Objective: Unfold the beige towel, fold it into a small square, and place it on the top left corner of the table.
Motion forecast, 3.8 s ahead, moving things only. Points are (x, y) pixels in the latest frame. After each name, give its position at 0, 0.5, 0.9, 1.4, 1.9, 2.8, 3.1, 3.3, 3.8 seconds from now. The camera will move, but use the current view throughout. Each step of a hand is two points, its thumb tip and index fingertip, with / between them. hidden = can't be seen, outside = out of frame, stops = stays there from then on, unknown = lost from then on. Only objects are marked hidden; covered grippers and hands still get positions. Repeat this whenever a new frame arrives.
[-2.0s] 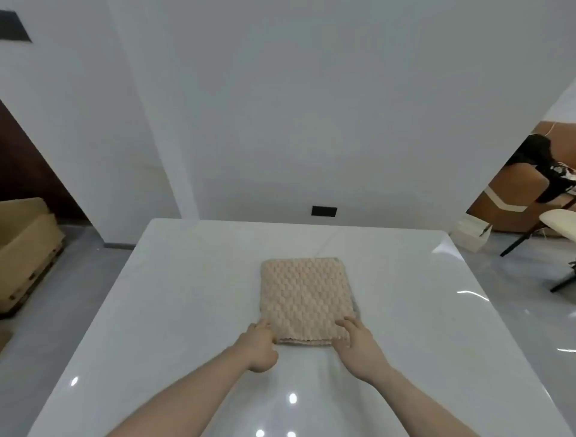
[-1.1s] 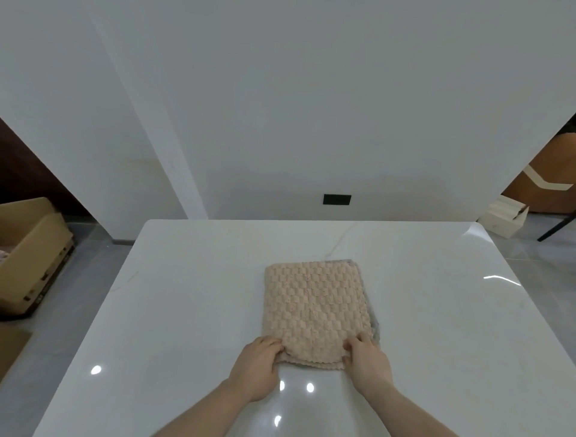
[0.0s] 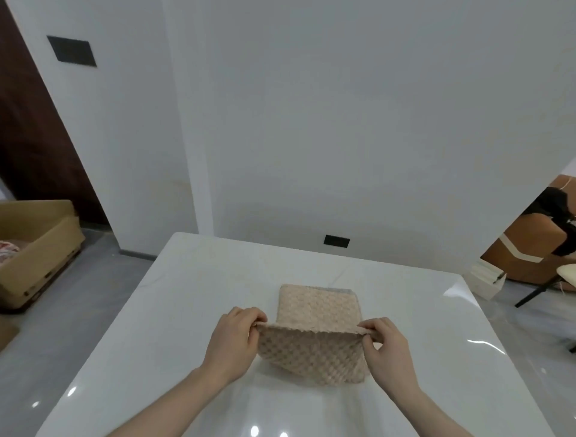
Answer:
beige textured towel: (315, 353) (329, 403) (358, 428) (324, 418) (320, 421) (325, 399) (324, 400) (324, 408) (320, 432)
left hand: (252, 327)/(265, 324) (270, 381)/(280, 385) (295, 395)/(301, 408) (279, 364)/(280, 375) (279, 380)/(276, 384) (287, 363)/(287, 361) (283, 366)/(286, 367) (276, 378)/(277, 379) (268, 429)/(270, 430)
right hand: (368, 339)/(357, 332) (387, 383)/(380, 384) (418, 384)/(415, 393) (364, 372)/(364, 378) (361, 389)/(359, 388) (389, 375)/(385, 377) (382, 381)/(377, 381) (384, 400)/(378, 401) outside

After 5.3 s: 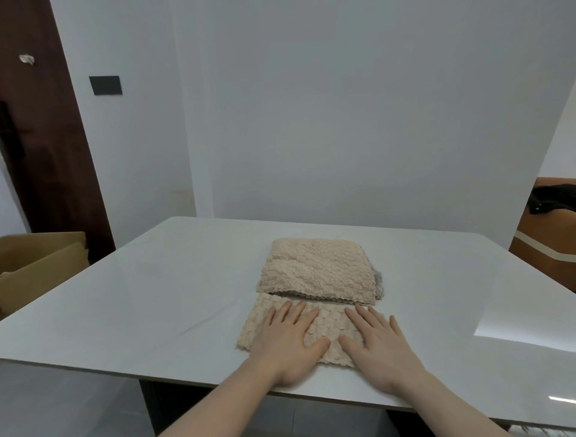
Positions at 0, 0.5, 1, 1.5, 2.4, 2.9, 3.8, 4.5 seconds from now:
beige textured towel: (322, 326) (316, 331) (310, 331) (309, 332) (301, 327) (272, 337) (273, 330) (282, 329)
left hand: (327, 337)/(315, 303) (328, 339)/(305, 304) (272, 307)/(260, 286) (260, 318)/(254, 305) (247, 310)/(252, 309) (251, 293)/(256, 315) (256, 310)/(249, 299) (267, 327)/(268, 298)
right hand: (342, 333)/(348, 303) (363, 317)/(380, 297) (365, 319)/(379, 298) (365, 324)/(385, 307) (329, 285)/(342, 270) (269, 314)/(275, 295) (289, 332)/(291, 305) (292, 333)/(297, 304)

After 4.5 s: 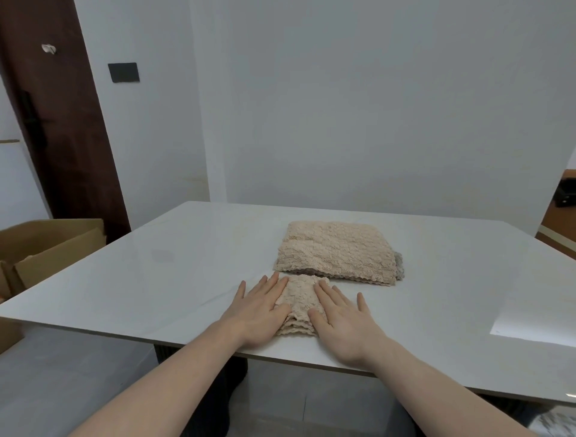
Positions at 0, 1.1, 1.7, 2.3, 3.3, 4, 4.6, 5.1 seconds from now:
beige textured towel: (301, 304) (301, 318) (331, 295) (305, 251) (186, 228) (149, 219) (149, 213) (181, 207)
left hand: (286, 301)/(286, 274) (286, 296)/(283, 292) (306, 253)/(300, 248) (278, 212)/(276, 205) (149, 194)/(160, 187) (120, 191)/(126, 187) (122, 184)/(132, 183) (162, 185)/(169, 182)
right hand: (311, 306)/(316, 281) (320, 302)/(332, 273) (359, 258)/(356, 256) (328, 204)/(330, 209) (192, 196)/(201, 197) (141, 188)/(152, 190) (143, 180)/(153, 182) (176, 183)/(190, 186)

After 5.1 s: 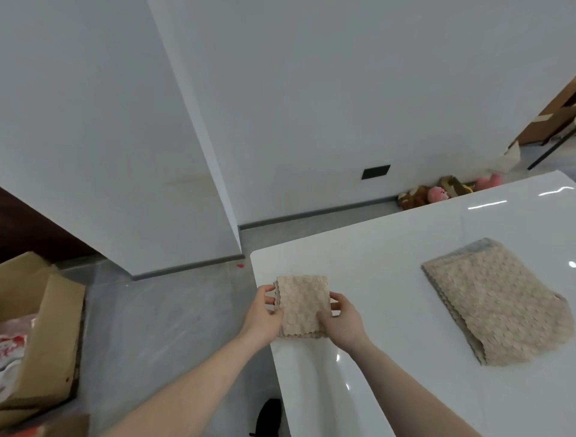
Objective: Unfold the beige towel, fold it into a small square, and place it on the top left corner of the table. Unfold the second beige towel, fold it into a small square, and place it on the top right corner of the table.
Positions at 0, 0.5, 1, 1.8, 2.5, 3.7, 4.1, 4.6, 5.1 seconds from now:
beige textured towel: (302, 305) (288, 272) stops
left hand: (282, 306)/(276, 289) (271, 281)/(265, 257) (269, 297)/(264, 273) outside/(397, 421) outside outside outside (528, 365)/(515, 337) (530, 365)/(513, 340)
right hand: (323, 311)/(325, 293) (304, 272)/(305, 252) (310, 304)/(304, 283) outside/(449, 420) outside outside outside (568, 349)/(549, 325) (560, 338)/(547, 326)

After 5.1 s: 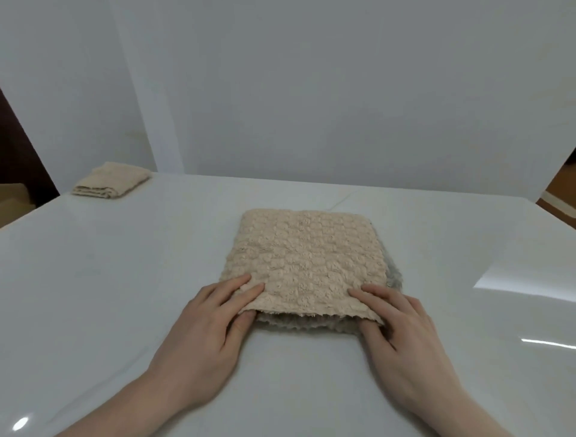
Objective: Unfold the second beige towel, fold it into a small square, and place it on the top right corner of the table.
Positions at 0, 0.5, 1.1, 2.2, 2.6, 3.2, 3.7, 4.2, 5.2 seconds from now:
beige textured towel: (306, 263) (305, 255) (309, 252) (366, 386) (341, 352) (335, 361) (338, 363) (342, 381) (349, 432)
left hand: (250, 310)/(266, 283) (229, 306)/(236, 304) (223, 287)/(234, 289) (242, 315)/(188, 355) (260, 307)/(245, 333) (250, 292)/(261, 286) (239, 295)/(252, 290) (213, 333)/(222, 345) outside
right hand: (362, 321)/(344, 292) (380, 312)/(365, 292) (396, 310)/(385, 304) (574, 327)/outside (449, 320)/(462, 352) (432, 307)/(424, 307) (435, 308)/(428, 310) (504, 365)/(494, 367) outside

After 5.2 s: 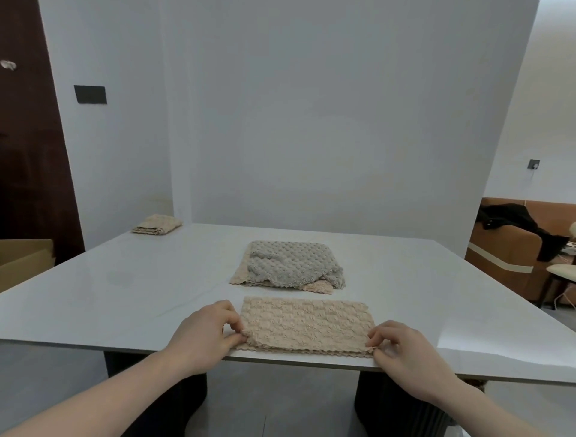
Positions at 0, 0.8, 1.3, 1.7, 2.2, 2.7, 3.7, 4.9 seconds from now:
beige textured towel: (307, 325) (311, 325) (308, 323) (314, 322) (314, 316) (319, 311) (294, 314) (291, 308)
left hand: (250, 334)/(238, 339) (332, 329)/(322, 301) (331, 322)/(320, 289) (329, 324)/(321, 297) (268, 300)/(264, 288) (268, 298)/(264, 289) (261, 295)/(263, 285) (267, 298)/(256, 302)
right hand: (380, 355)/(375, 358) (343, 311)/(354, 294) (343, 308)/(353, 293) (356, 305)/(359, 305) (367, 302)/(372, 294) (366, 281)/(374, 273) (286, 282)/(293, 267) (304, 291)/(298, 294)

